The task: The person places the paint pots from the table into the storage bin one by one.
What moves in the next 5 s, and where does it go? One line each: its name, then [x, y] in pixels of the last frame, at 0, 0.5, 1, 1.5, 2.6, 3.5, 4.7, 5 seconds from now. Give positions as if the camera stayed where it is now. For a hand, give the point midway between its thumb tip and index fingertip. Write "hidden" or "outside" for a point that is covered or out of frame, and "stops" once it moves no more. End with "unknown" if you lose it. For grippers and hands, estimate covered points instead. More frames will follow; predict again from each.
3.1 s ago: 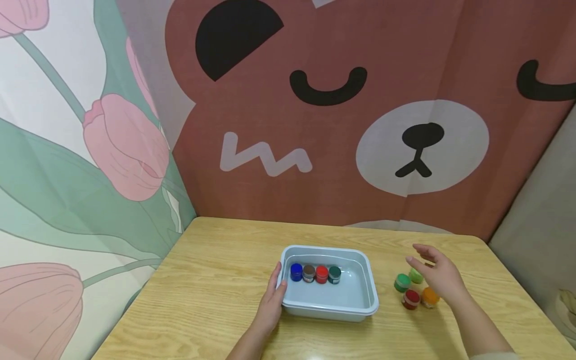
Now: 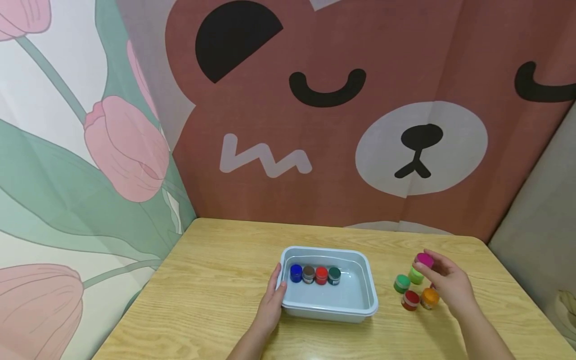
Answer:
bright pink paint pot: [423, 263] [380, 258] [342, 260] [311, 267] [298, 285] stops
right hand: [423, 257] [380, 252] [339, 257] [310, 267] [296, 287] [293, 288] [304, 278] [314, 274]

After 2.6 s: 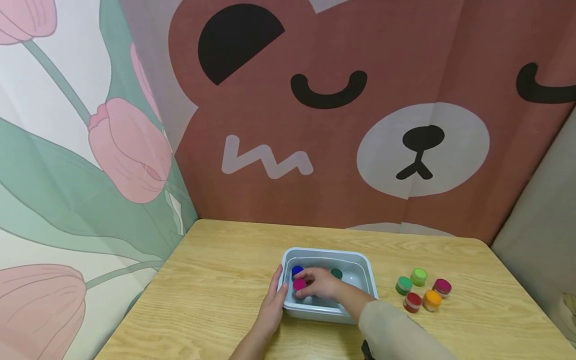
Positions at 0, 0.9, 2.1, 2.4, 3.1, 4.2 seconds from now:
right hand: [297, 288] [295, 289] [306, 279] [315, 275] [366, 274] [435, 292]

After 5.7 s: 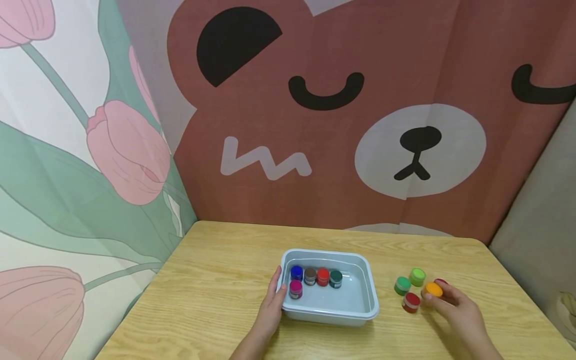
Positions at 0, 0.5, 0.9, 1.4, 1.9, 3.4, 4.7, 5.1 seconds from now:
orange paint pot: [433, 292] [417, 277] [388, 269] [355, 265] [327, 269] [310, 286] stops
right hand: [434, 286] [418, 273] [388, 265] [353, 262] [326, 267] [307, 288] [327, 272] [348, 264]

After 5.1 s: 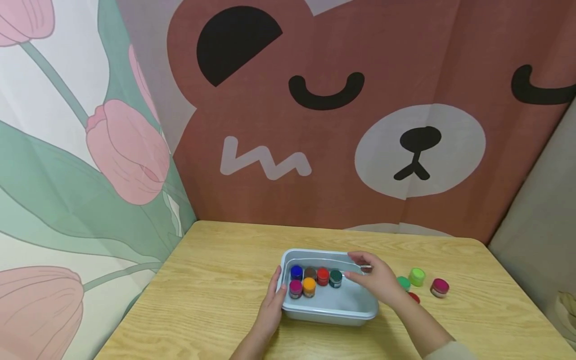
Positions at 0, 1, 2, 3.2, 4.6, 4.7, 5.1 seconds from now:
dark red paint pot: [414, 298] [414, 298] [412, 301] [406, 283] [332, 271] [329, 272] [324, 278]
right hand: [348, 264] [412, 286] [411, 295] [406, 277] [330, 269] [327, 271] [322, 279]

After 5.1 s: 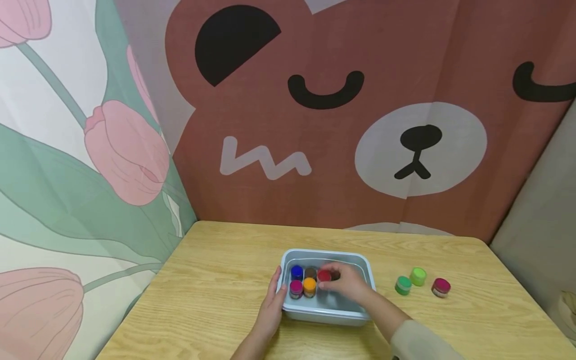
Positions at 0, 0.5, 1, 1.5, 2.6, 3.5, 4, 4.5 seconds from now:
right hand: [322, 279] [320, 285] [321, 288] [322, 285] [365, 261] [404, 274] [405, 278] [404, 279]

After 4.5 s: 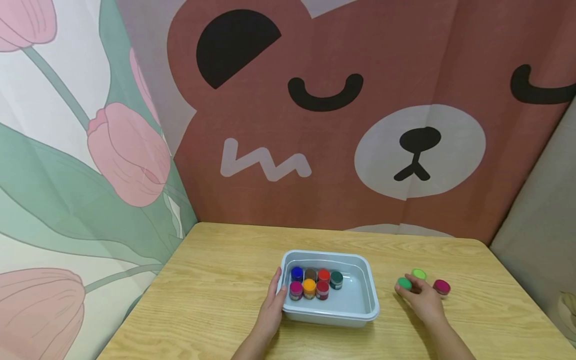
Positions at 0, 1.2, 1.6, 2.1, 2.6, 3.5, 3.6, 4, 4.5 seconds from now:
mint green paint pot: [404, 286] [391, 272] [376, 265] [352, 266] [335, 277] [336, 284] [335, 284] [336, 286] [335, 289]
right hand: [404, 280] [390, 266] [375, 261] [350, 263] [333, 275] [332, 283] [332, 283] [332, 286] [333, 289]

